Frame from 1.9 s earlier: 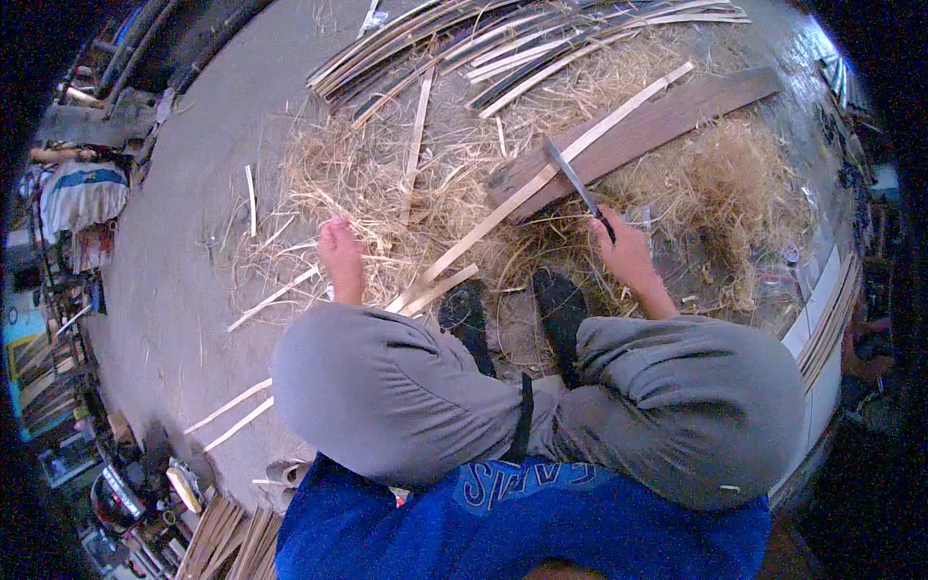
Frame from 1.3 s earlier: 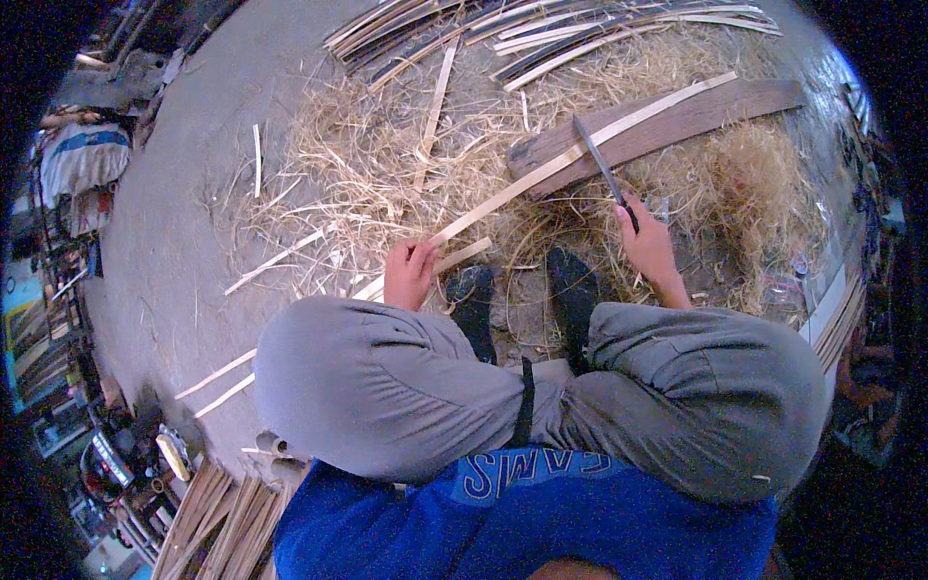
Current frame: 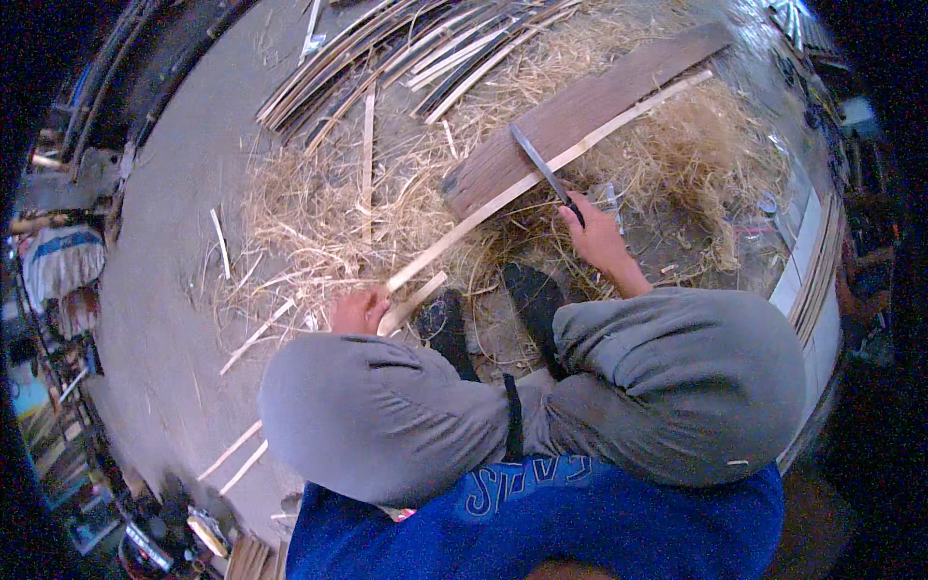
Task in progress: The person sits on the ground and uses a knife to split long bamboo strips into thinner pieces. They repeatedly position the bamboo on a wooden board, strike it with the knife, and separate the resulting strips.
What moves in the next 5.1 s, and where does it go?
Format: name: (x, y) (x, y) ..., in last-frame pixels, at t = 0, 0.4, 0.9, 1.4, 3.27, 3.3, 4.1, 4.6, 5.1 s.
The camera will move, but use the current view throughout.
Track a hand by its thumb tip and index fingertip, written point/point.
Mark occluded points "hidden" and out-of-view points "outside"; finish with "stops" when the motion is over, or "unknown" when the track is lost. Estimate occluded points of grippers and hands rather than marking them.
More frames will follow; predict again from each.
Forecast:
black-handled knife: (550, 175) (557, 171) (629, 134) (578, 134) (483, 233) (477, 233) (580, 135) (496, 202) (620, 126)
long pale bamboo strip: (478, 216) (488, 199) (485, 191) (484, 183) (483, 188) (480, 190) (454, 220) (454, 226) (444, 246)
left hand: (384, 303)/(375, 288) (443, 238)/(432, 238) (444, 222)/(436, 232) (423, 233)/(420, 261) (433, 248)/(424, 256) (435, 246)/(424, 255) (411, 262)/(412, 288) (430, 253)/(420, 279) (409, 268)/(409, 285)
right hand: (566, 210)/(575, 192) (570, 211)/(577, 191) (633, 170)/(640, 168) (585, 170)/(592, 164) (534, 250)/(535, 225) (527, 258)/(526, 232) (586, 170)/(594, 162) (539, 236)/(535, 213) (608, 160)/(614, 149)

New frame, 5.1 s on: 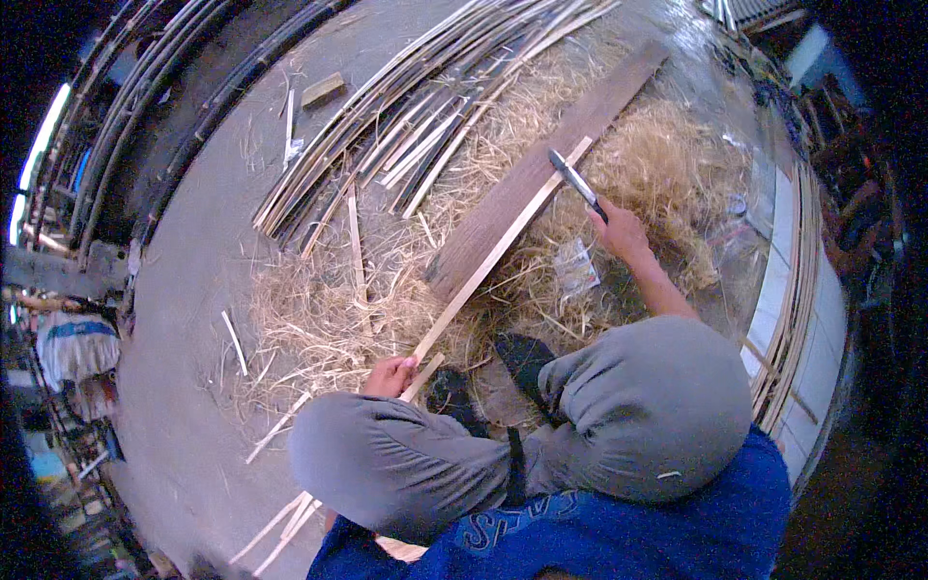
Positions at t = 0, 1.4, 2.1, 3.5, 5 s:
black-handled knife: (579, 184) (605, 185) (629, 176) (490, 272) (571, 197)
long pale bamboo strip: (438, 328) (401, 351) (415, 345) (428, 332) (416, 347)
left hand: (408, 352)/(411, 366) (371, 395)/(372, 412) (396, 375)/(397, 382) (427, 347)/(421, 352) (405, 348)/(408, 378)
right hand: (573, 219)/(578, 207) (602, 201)/(612, 194) (620, 205)/(630, 202) (529, 291)/(530, 271) (584, 228)/(590, 222)

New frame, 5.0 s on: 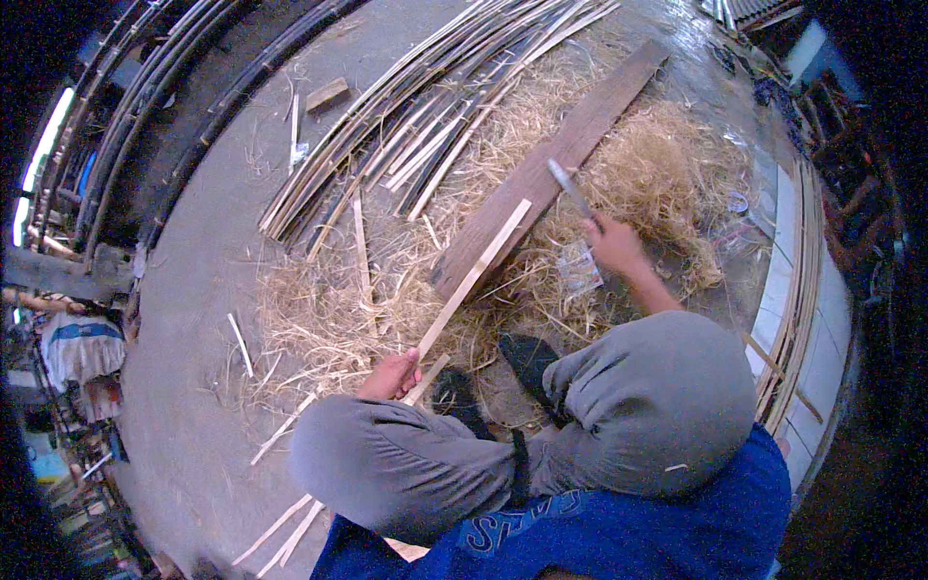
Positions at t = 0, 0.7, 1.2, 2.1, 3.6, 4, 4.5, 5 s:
black-handled knife: (574, 194) (566, 189) (497, 235) (560, 203) (540, 212) (609, 173) (549, 222) (573, 205)
long pale bamboo strip: (423, 347) (435, 328) (434, 325) (433, 338) (435, 339) (431, 335) (442, 321) (429, 321)
left hand: (413, 348)/(416, 377) (431, 328)/(430, 344) (433, 329)/(434, 340) (427, 335)/(429, 363) (434, 328)/(434, 357) (425, 334)/(429, 356) (439, 319)/(444, 335) (420, 326)/(427, 342)
right hand: (588, 225)/(594, 219) (581, 225)/(590, 213) (525, 269)/(529, 250) (570, 238)/(576, 233) (560, 242)/(567, 232) (615, 201)/(622, 194) (561, 259)/(565, 248) (586, 234)/(594, 225)

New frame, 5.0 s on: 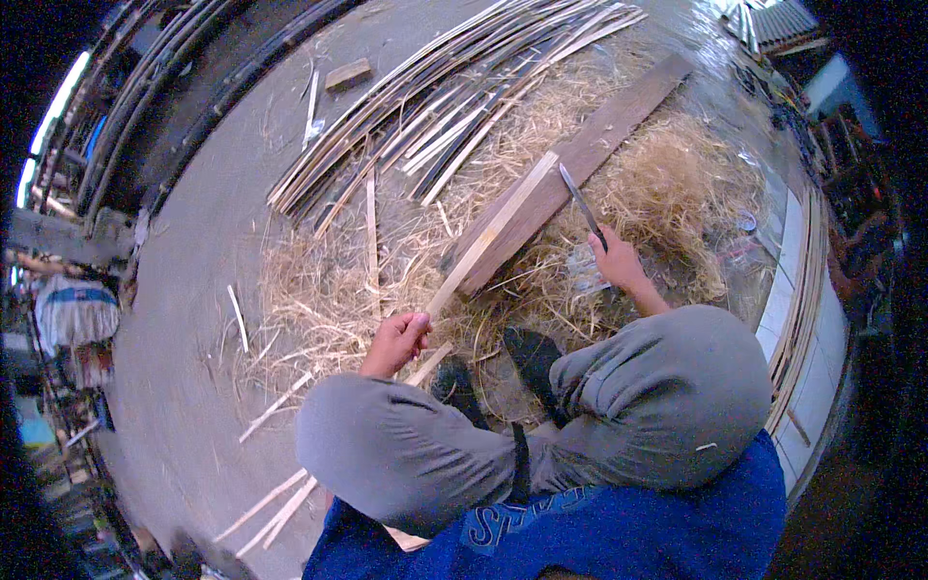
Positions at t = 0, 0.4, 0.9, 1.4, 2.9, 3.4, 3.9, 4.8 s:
black-handled knife: (583, 206) (588, 229) stops
long pale bamboo strip: (432, 310) (441, 326) (480, 279) (402, 380) (262, 333) (241, 310) (203, 326) (625, 178)
dark-backed bamboo strip: (420, 373) (420, 373) (420, 373) (319, 460) (281, 282) (245, 255) (212, 219) hidden
left hand: (423, 315)/(428, 332) (426, 340)/(428, 342) (412, 371)/(401, 349) (390, 392)/(388, 395) (230, 421)/(234, 401) (211, 433)/(211, 411) (212, 449)/(201, 444) (608, 175)/(652, 162)
right hand: (593, 236)/(601, 228) (568, 190)/(564, 183) (603, 166)/(592, 167) (559, 191)/(561, 188) (689, 296)/(683, 289) (684, 307)/(679, 301) (677, 274)/(669, 272) (601, 297)/(604, 249)

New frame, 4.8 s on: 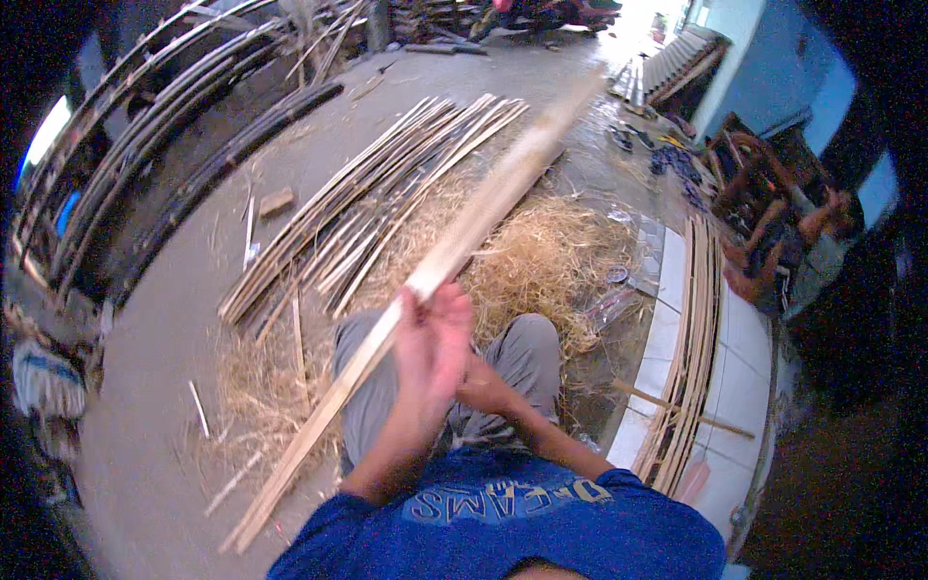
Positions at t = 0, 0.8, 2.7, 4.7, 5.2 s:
long pale bamboo strip: (415, 290) (545, 346) (500, 175) (481, 380) (497, 388)
dark-backed bamboo strip: hidden (530, 339) hidden (489, 354) (487, 353)
left hand: (404, 291)/(433, 276) (450, 439)/(443, 403) (488, 204)/(470, 198) (416, 411)/(421, 434) (426, 417)/(418, 437)
right hand: (436, 365)/(436, 333) (640, 259)/(627, 267) unknown

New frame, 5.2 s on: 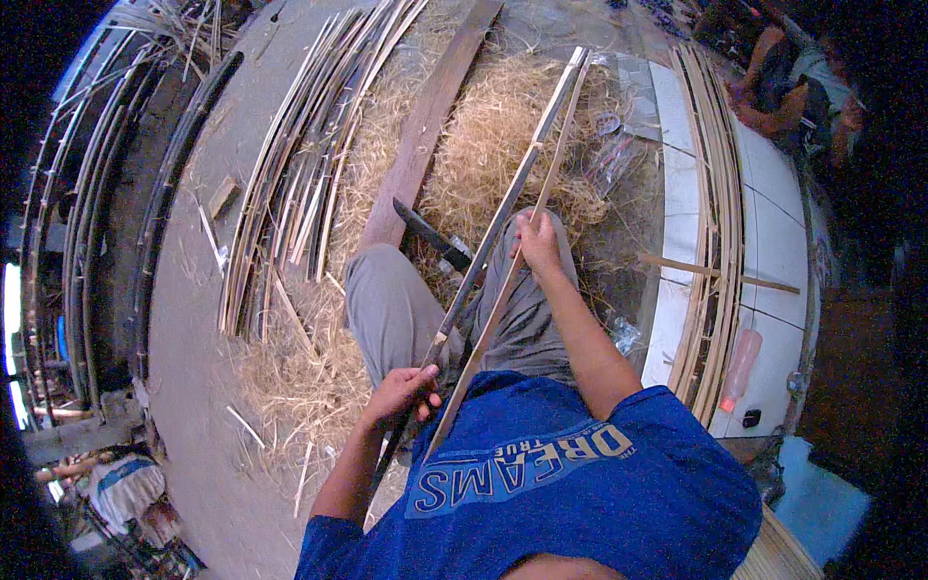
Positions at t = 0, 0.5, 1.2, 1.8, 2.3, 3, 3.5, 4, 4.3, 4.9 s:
long pale bamboo strip: (505, 297) (475, 309) (478, 255) (490, 239) (483, 259) (486, 235) (488, 248) (489, 240) (486, 266) (456, 285)
dark-backed bamboo strip: (474, 273) (476, 277) (482, 241) (499, 256) (490, 272) (493, 260) (501, 268) (502, 263) (495, 274) (468, 291)
left hand: (433, 367)/(433, 389) (440, 392)/(413, 392) (411, 381)/(394, 381) (422, 378)/(409, 372) (426, 376)/(411, 373) (430, 374)/(413, 373) (432, 376)/(417, 373) (435, 374)/(420, 371) (441, 369)/(427, 364) (440, 365)/(422, 362)
right hand: (520, 216)/(521, 217) (508, 196)/(496, 208) (553, 172)/(543, 168) (550, 191)/(547, 195) (515, 212)/(527, 193) (529, 186)/(535, 172) (527, 212)/(532, 206) (564, 156)/(560, 149) (544, 180)/(544, 182) (515, 190)/(513, 198)

